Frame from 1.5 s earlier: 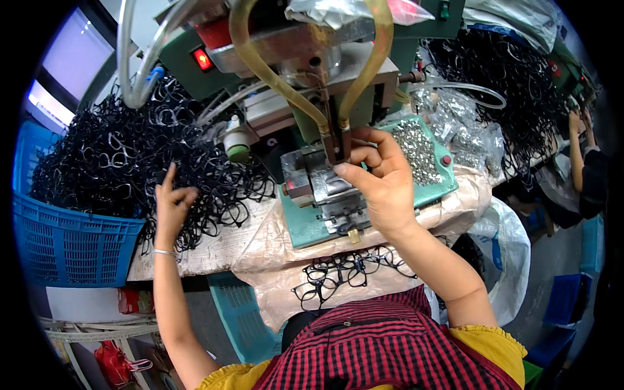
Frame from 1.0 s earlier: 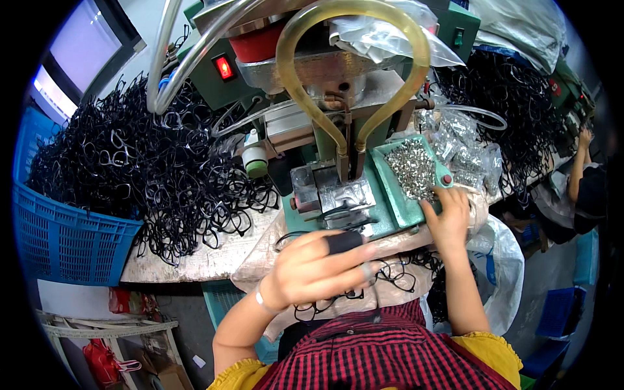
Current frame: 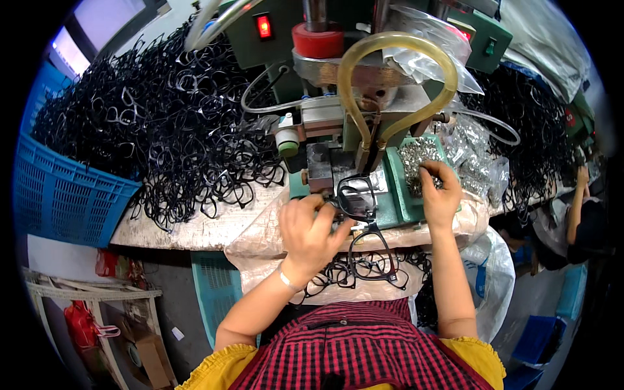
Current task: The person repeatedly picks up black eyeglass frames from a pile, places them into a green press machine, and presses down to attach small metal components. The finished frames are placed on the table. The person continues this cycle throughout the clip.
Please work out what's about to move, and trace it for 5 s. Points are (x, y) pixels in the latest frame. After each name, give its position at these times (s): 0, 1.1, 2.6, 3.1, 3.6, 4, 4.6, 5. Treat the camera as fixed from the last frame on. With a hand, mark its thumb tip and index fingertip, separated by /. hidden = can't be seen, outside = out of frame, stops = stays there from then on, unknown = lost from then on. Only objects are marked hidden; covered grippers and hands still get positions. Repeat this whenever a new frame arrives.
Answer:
black eyeglass frame: hidden (258, 190) (360, 228) (360, 228) (360, 228) hidden hidden hidden
black eyeglass frame: hidden hidden hidden hidden (231, 175) (224, 137) (326, 217) (372, 226)
left hand: (349, 225)/(333, 210) (238, 183)/(244, 197) (261, 205)/(262, 182) (206, 142)/(205, 149) (228, 162)/(234, 161) (268, 139)/(261, 122) (340, 234)/(357, 228) (366, 236)/(374, 228)
right hand: (424, 171)/(426, 167) (380, 167)/(384, 155) (424, 162)/(424, 157) (418, 163)/(419, 157) (380, 165)/(397, 135) (361, 171)/(387, 134) (419, 212)/(426, 185) (434, 170)/(438, 167)

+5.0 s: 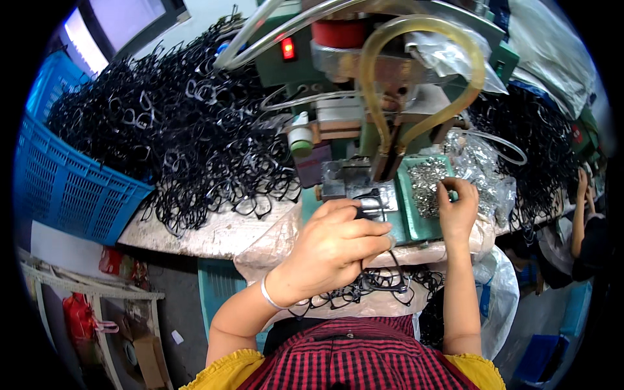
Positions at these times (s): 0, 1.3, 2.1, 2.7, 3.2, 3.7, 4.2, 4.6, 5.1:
black eyeglass frame: (380, 244) (358, 250) hidden hidden hidden hidden hidden hidden hidden
black eyeglass frame: hidden (225, 207) (286, 163) (313, 155) (234, 220) (303, 217) (311, 240) (289, 160) (379, 252)
left hand: (375, 253)/(384, 245) (218, 200)/(218, 192) (253, 136)/(278, 127) (255, 131)/(286, 123) (206, 195)/(230, 183) (248, 196)/(267, 190) (204, 233)/(245, 198) (242, 142)/(264, 130) (373, 241)/(380, 257)
right hand: (443, 190)/(447, 188) (455, 233)/(457, 227) (373, 190)/(386, 161) (380, 194)/(388, 166) (427, 189)/(431, 184) (436, 190)/(438, 188) (389, 188)/(389, 178) (372, 194)/(394, 169) (404, 191)/(409, 164)

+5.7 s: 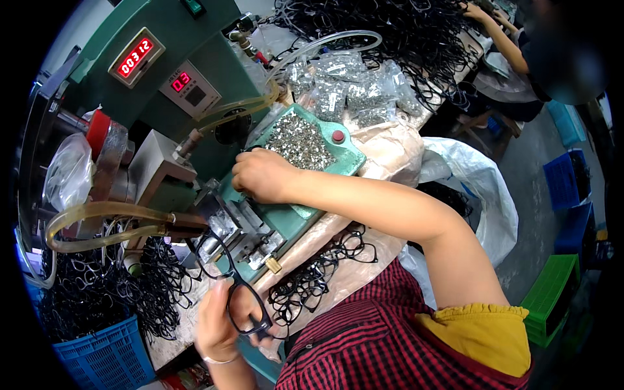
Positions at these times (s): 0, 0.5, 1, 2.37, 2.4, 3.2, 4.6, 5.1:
black eyeglass frame: hidden hidden hidden (220, 275) (232, 278) (232, 284) (232, 284) hidden
black eyeglass frame: hidden hidden hidden hidden hidden hidden (132, 314) (232, 281)
left hand: (216, 285)/(236, 295) (123, 308)/(119, 301) (148, 303)/(141, 297) (246, 297)/(242, 294) (247, 294)/(243, 289) (162, 325)/(158, 322) (134, 305)/(128, 297) (246, 291)/(242, 283)
right hand: (247, 192)/(243, 190) (248, 190)/(243, 188) (304, 161)/(302, 158) (334, 179)/(335, 161) (329, 175)/(330, 160) (307, 155)/(304, 143) (215, 221)/(210, 175) (295, 174)/(291, 154)

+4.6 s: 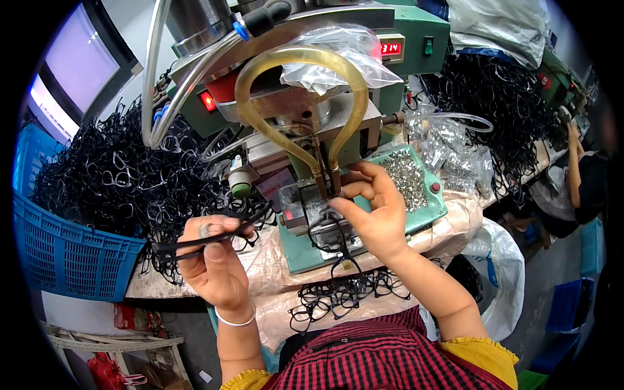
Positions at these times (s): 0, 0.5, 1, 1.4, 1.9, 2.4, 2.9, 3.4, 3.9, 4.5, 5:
black eyeglass frame: (213, 239) (347, 254) (343, 253) (339, 257) (339, 257) (339, 257) hidden hidden hidden hidden hidden
black eyeglass frame: hidden hidden hidden hidden hidden (204, 229) (272, 257) (341, 255) stops
left hand: (213, 232)/(213, 221) (336, 270)/(345, 260) (340, 276)/(343, 264) (166, 235)/(163, 226) (227, 184)/(219, 192) (190, 219)/(195, 217) (283, 249)/(289, 246) (341, 264)/(341, 261) (215, 272)/(213, 266) (239, 230)/(238, 221) (210, 225)/(206, 232)
right hand: (336, 201)/(350, 164) (393, 199)/(396, 182) (394, 181)/(394, 173) (398, 175)/(397, 171) (450, 218)/(450, 212) (342, 199)/(350, 173) (354, 216)/(348, 179) (396, 183)/(398, 180) (411, 194)/(414, 187) (412, 189)/(412, 183) (345, 195)/(349, 174)

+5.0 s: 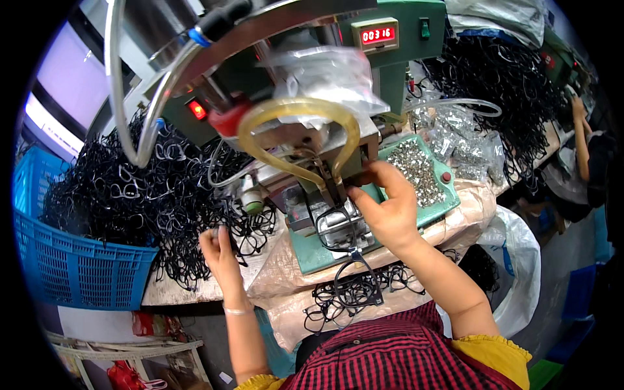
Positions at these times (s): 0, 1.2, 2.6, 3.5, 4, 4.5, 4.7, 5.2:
black eyeglass frame: (226, 239) (350, 250) (357, 255) hidden hidden hidden hidden hidden
black eyeglass frame: hidden hidden (217, 233) (272, 258) (364, 257) (352, 254) stops
left hand: (222, 227)/(217, 233) (352, 265)/(358, 259) (193, 232)/(200, 221) (283, 253)/(290, 245) (357, 267)/(359, 254) (228, 229)/(229, 222) (249, 235)/(249, 227) (224, 217)/(228, 219)
right hand: (356, 191)/(359, 169) (410, 177)/(416, 177) (418, 211)/(415, 204) (369, 205)/(364, 179) (416, 175)/(417, 170) (407, 168)/(407, 163) (420, 184)/(420, 179) (391, 199)/(389, 184)

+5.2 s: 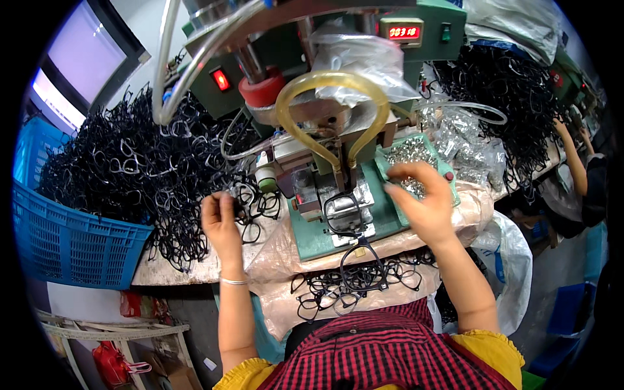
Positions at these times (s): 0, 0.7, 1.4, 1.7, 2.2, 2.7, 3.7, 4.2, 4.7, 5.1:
black eyeglass frame: (234, 205) (238, 198) (245, 174) (233, 225) (239, 243) (243, 203) (253, 250) (320, 262) (355, 237) (359, 242)
left hand: (224, 199)/(228, 202) (243, 202)/(241, 197) (270, 189)/(262, 182) (268, 222)/(263, 220) (227, 240)/(228, 232) (243, 203)/(246, 196) (266, 255)/(255, 248) (328, 266)/(329, 261) (352, 252)/(362, 242) (325, 277)/(325, 263)
right hand: (395, 191)/(393, 176) (348, 197)/(358, 157) (420, 182)/(424, 177) (438, 170)/(434, 171) (431, 180)/(429, 173) (352, 186)/(360, 167) (387, 211)/(385, 168) (437, 230)/(430, 212) (421, 170)/(425, 169) (419, 160)/(419, 156)

